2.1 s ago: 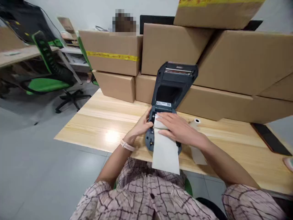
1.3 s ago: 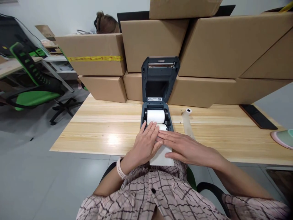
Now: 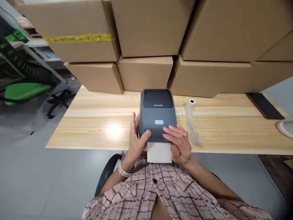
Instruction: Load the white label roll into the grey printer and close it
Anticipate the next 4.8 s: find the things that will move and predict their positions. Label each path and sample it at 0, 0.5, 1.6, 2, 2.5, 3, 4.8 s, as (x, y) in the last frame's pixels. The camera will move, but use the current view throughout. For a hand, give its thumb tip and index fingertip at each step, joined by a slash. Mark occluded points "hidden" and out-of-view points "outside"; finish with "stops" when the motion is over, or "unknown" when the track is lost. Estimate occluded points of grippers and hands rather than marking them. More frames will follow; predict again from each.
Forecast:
grey label printer: (157, 115) (157, 116) (156, 115) (157, 114) (157, 97) (156, 91) (155, 98)
large white label roll: (157, 125) (157, 125) (157, 125) (157, 125) (157, 125) (154, 109) (181, 100)
left hand: (148, 131)/(134, 113) (140, 140)/(140, 138) (152, 141)/(136, 120) (143, 139)/(137, 119) (145, 107)/(136, 88) (143, 114)/(140, 98) (142, 115)/(142, 99)
right hand: (171, 145)/(161, 135) (175, 136)/(163, 135) (159, 141)/(156, 131) (185, 141)/(178, 120) (176, 59)/(189, 24) (153, 111)/(143, 90) unknown

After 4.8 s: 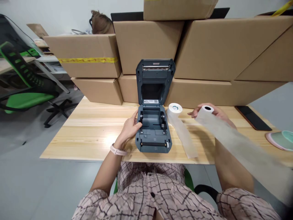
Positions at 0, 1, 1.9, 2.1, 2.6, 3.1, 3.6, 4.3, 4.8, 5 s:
grey label printer: (153, 109) (152, 107) (153, 108) (153, 112) (153, 124) (153, 125) (153, 125) (155, 123) (153, 108) (152, 105)
left hand: (140, 124)/(140, 110) (143, 123)/(141, 109) (141, 114)/(141, 110) (129, 109)/(133, 108) (145, 133)/(135, 119) (134, 145)/(136, 148) (155, 158)/(151, 169) (131, 113)/(134, 108) (147, 121)/(140, 108) (148, 122)/(141, 108)

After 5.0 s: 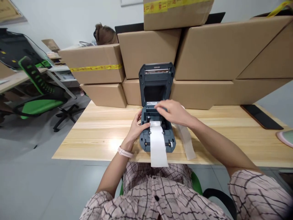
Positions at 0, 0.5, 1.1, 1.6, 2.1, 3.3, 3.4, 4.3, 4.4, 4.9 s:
grey label printer: (155, 106) (155, 107) (155, 109) (156, 110) (155, 109) (154, 108) (154, 108) (156, 108) (156, 108) (157, 124)
large white label roll: (177, 111) (177, 111) (177, 111) (177, 111) (170, 104) (155, 121) (155, 121) (155, 122) (155, 122) hidden
small white paper roll: (155, 124) (154, 125) (211, 118) (195, 119) stops
left hand: (151, 123)/(144, 109) (145, 125)/(139, 108) (148, 124)/(140, 109) (147, 125)/(140, 108) (146, 125)/(140, 107) (150, 130)/(148, 117) (154, 141)/(157, 130) (157, 150)/(161, 143) (156, 153)/(160, 149) (146, 133)/(136, 119)
right hand: (158, 106)/(154, 106) (157, 126)/(147, 122) (209, 123)/(208, 116) (187, 117)/(179, 104) (170, 111)/(163, 100) (163, 151)/(152, 141) (162, 152)/(152, 141) (167, 62)/(166, 56) (170, 58)/(163, 59) (169, 148)/(161, 135)

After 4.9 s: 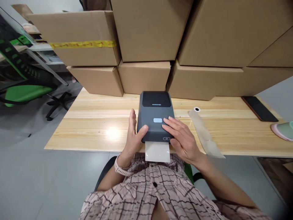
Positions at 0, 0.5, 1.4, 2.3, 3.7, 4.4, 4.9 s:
grey label printer: (157, 115) (156, 116) (154, 116) (156, 118) (155, 99) stops
large white label roll: hidden hidden hidden hidden (154, 112) (190, 97) (178, 100)
left hand: (145, 124)/(134, 109) (146, 128)/(135, 112) (142, 145)/(141, 157) unknown
right hand: (169, 141)/(161, 127) (175, 141)/(162, 131) (155, 133)/(156, 129) (172, 138)/(175, 117) (151, 103)/(147, 81) (187, 105)/(178, 77) (191, 101)/(188, 88)

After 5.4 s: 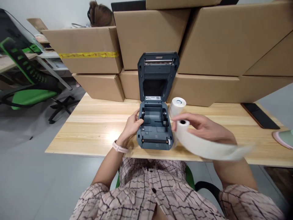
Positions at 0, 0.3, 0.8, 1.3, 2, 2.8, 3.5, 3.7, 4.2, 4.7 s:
grey label printer: (155, 105) (155, 104) (154, 104) (155, 104) (154, 105) (155, 122) (155, 122) (154, 121) (155, 122) (155, 107)
small white paper roll: (182, 126) (150, 122) (151, 121) stops
left hand: (143, 122)/(145, 110) (143, 121)/(144, 110) (146, 120)/(145, 109) (148, 120)/(144, 109) (138, 134)/(137, 125) (146, 132)/(137, 117) (154, 157)/(152, 166) (153, 157)/(148, 168) (131, 130)/(132, 122) (148, 119)/(142, 105)
right hand: (181, 130)/(169, 121) (151, 123)/(141, 115) (158, 146)/(147, 141) (154, 148)/(144, 141) (176, 51)/(176, 44) (164, 139)/(156, 128) (162, 139)/(156, 128) (161, 139)/(154, 130) (161, 155)/(159, 132) (167, 76)/(171, 45)

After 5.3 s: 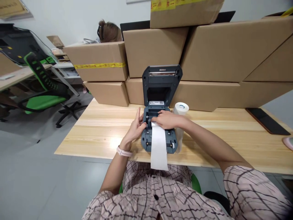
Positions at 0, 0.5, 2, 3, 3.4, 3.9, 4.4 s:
large white label roll: (181, 110) (181, 110) (182, 109) (157, 121) stops
small white paper roll: (156, 123) (172, 123) hidden (197, 125) stops
left hand: (149, 123)/(139, 107) (147, 122)/(139, 107) (146, 123)/(144, 108) (146, 123)/(146, 108) (146, 122)/(146, 109) (151, 132)/(143, 117) (148, 139)/(137, 122)
right hand: (158, 123)/(153, 123) (177, 130)/(164, 118) (183, 117)/(172, 105) (166, 170)/(154, 143) (165, 175)/(153, 142) (177, 139)/(164, 118) unknown

